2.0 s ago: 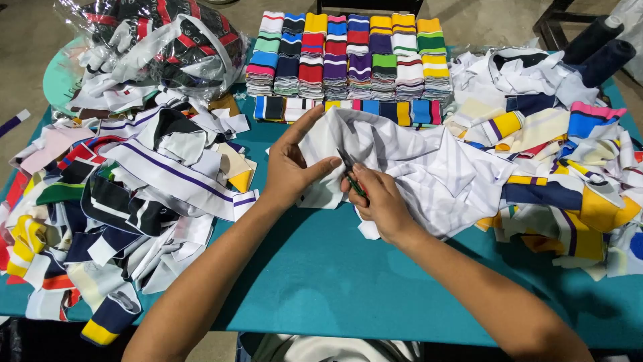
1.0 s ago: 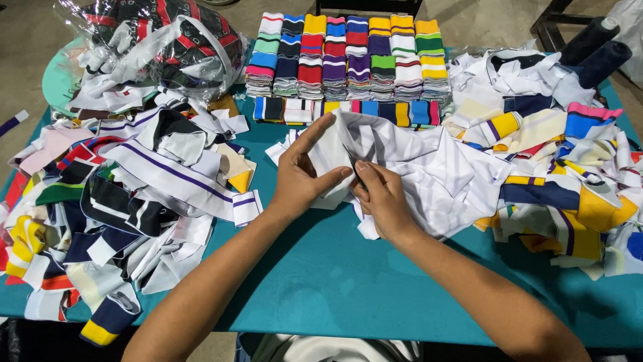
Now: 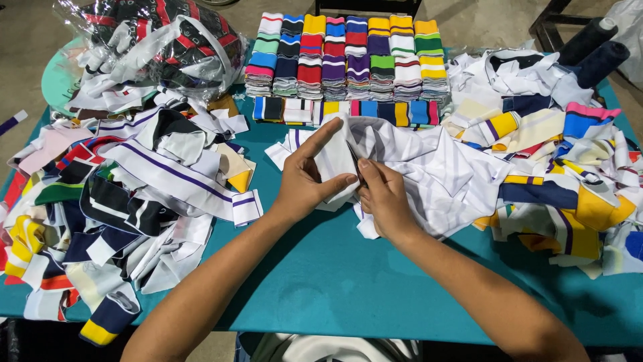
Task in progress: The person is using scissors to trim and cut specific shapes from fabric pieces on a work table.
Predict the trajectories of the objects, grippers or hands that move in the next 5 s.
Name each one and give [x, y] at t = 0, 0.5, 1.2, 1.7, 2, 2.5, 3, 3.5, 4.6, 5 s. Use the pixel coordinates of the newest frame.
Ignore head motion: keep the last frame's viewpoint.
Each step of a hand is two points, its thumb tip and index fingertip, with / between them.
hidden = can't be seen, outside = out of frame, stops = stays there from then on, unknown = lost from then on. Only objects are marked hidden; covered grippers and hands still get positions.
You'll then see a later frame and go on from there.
small thread snips: [358, 169] [359, 171] [365, 172] [364, 172] [366, 171] [368, 171] [391, 143] [390, 168] [381, 158] [388, 117]
white fabric with purple-striped trim: [405, 171] [406, 172] [409, 173] [409, 173] [410, 174] [411, 173] [405, 175] [415, 183] [403, 186] [391, 173]
left hand: [357, 180]/[336, 119] [358, 181]/[335, 119] [366, 192]/[349, 127] [365, 192]/[346, 125] [368, 196]/[349, 127] [369, 199]/[353, 129] [343, 169]/[329, 118] [329, 132]/[359, 185] [336, 155]/[348, 172] [312, 101]/[322, 110]
right hand: [361, 158]/[359, 184] [363, 161]/[363, 189] [364, 156]/[364, 187] [365, 156]/[363, 185] [366, 154]/[364, 184] [366, 152]/[365, 183] [394, 134]/[388, 154] [364, 171]/[366, 182] [363, 169]/[362, 156] [365, 106]/[367, 107]

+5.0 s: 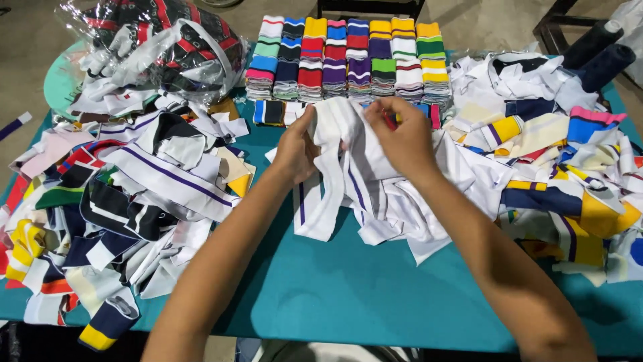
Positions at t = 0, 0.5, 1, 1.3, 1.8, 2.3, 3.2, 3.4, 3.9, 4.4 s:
small thread snips: [389, 120] [387, 143] [349, 159] [352, 153] [354, 153] [355, 153] [356, 153] [357, 155] [354, 151] [354, 151]
left hand: [312, 104]/[323, 113] [329, 127]/[333, 144] [336, 127]/[332, 123] [345, 143]/[336, 122] [348, 148]/[335, 126] [350, 148]/[337, 129] [353, 150]/[339, 126] [353, 149]/[338, 121] [350, 147]/[334, 120] [354, 152]/[338, 122]
right hand: [366, 109]/[368, 110] [367, 135]/[372, 135] [362, 156]/[350, 184] [361, 151]/[346, 175] [360, 146]/[355, 174] stops

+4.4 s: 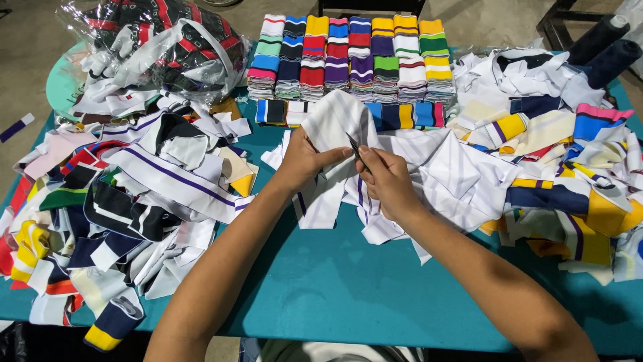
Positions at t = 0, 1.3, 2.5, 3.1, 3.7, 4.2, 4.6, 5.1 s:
small thread snips: [356, 150] [360, 152] [361, 151] [361, 154] [371, 146] [372, 181] [381, 142] [397, 160]
white fabric with purple-striped trim: [402, 173] [405, 174] [405, 175] [405, 175] [402, 176] [399, 178] [402, 186] [403, 185]
left hand: [356, 151]/[339, 121] [357, 160]/[347, 134] [361, 167]/[354, 141] [358, 165]/[352, 138] [334, 135]/[330, 133] [301, 97]/[310, 104] [366, 170]/[369, 147] [352, 171]/[365, 176]
right hand: [362, 146]/[357, 170] [365, 143]/[361, 167] [367, 143]/[364, 168] [366, 142]/[362, 168] [378, 135]/[368, 160] [373, 190]/[384, 189] [362, 168]/[356, 121] [394, 123]/[391, 158]

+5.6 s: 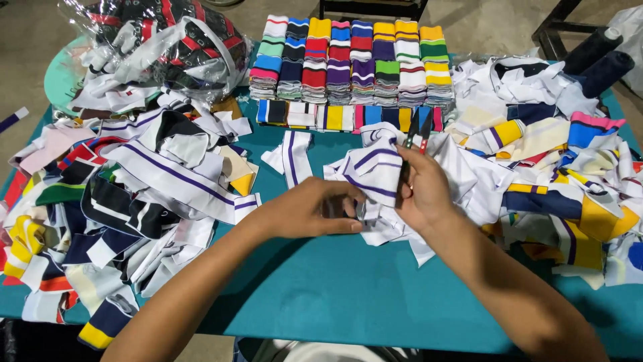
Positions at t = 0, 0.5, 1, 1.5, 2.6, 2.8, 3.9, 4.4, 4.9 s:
small thread snips: [417, 136] [415, 164] [417, 170] [382, 179] [377, 197] [352, 200] [358, 183] stops
left hand: [364, 226]/[366, 204] [322, 130]/[323, 136] [311, 153]/[318, 163] [344, 184]/[340, 194] [335, 173]/[327, 141] [333, 174]/[316, 135] [338, 177]/[315, 144] stops
right hand: [393, 149]/[399, 158] [389, 169]/[391, 176] [389, 166]/[416, 164] [361, 187]/[361, 173] [386, 176]/[357, 198] [363, 192]/[346, 220] [359, 183]/[356, 208] stops

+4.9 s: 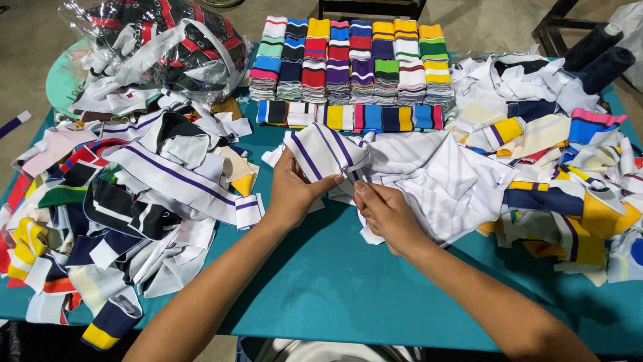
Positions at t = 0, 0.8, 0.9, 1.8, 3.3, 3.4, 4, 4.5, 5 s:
left hand: [337, 178]/[313, 144] [340, 182]/[316, 144] [339, 181]/[315, 143] [342, 185]/[316, 145] [348, 194]/[324, 141] [347, 194]/[323, 142] [346, 194]/[325, 144] stops

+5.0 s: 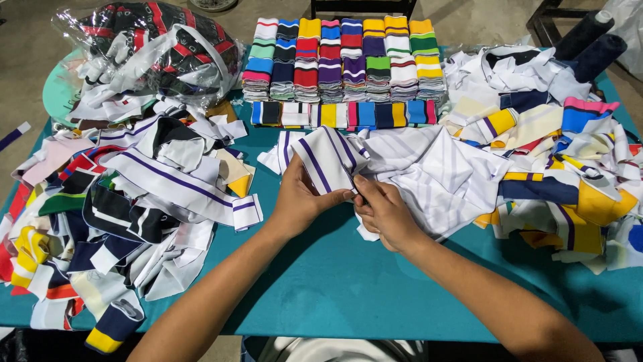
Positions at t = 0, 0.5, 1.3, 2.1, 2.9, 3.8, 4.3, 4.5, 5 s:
small thread snips: [355, 185] [357, 185] [359, 186] [410, 178] [388, 126] [348, 166] stops
left hand: [345, 194]/[323, 144] [348, 198]/[326, 146] [349, 204]/[329, 147] [332, 150]/[332, 153] [333, 126]/[332, 124] [325, 154]/[308, 146] [339, 161]/[323, 145] stops
right hand: [357, 176]/[358, 204] [359, 174]/[359, 201] [357, 173]/[363, 203] [384, 183]/[397, 198] [371, 126]/[378, 115] [355, 159]/[355, 193] [352, 157]/[353, 190] [355, 159]/[356, 191] [356, 163]/[357, 191]

